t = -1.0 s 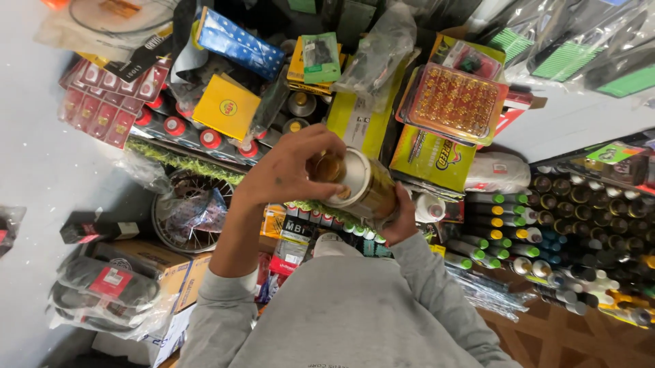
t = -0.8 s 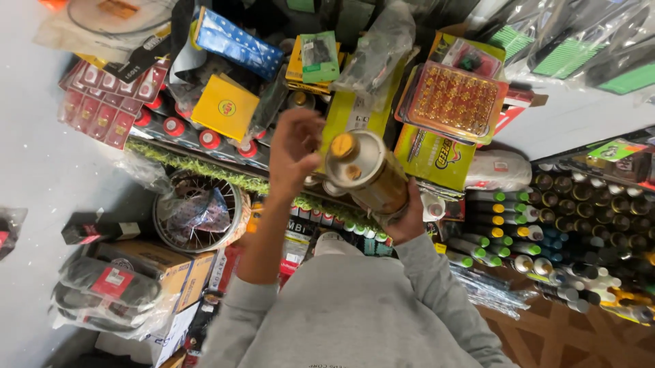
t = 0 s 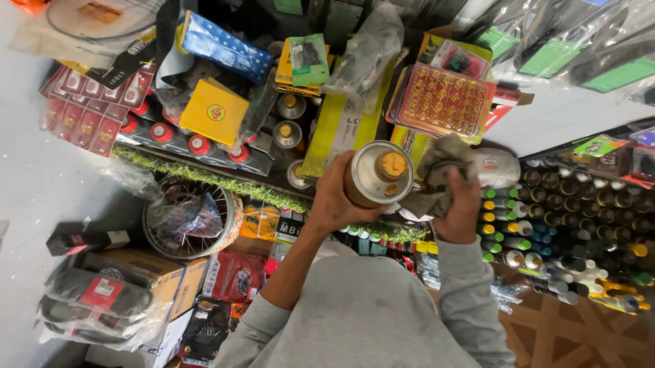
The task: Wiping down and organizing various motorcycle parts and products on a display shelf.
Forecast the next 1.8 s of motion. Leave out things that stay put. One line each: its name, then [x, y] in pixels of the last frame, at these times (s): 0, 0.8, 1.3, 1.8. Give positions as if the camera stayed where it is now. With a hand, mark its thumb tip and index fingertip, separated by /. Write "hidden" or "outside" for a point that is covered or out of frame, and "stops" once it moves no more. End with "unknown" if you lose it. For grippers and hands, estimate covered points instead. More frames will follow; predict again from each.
gold oil can with orange cap: [378, 177] [384, 226] [389, 192] [377, 177]
grey-brown wiping rag: [442, 174] [420, 189] [411, 158] [413, 173]
left hand: [388, 209]/[361, 149] [381, 249]/[393, 200] [398, 226]/[382, 172] [383, 215]/[361, 159]
right hand: [454, 166]/[453, 144] [404, 190]/[406, 194] [393, 145]/[401, 160] [412, 171]/[405, 155]

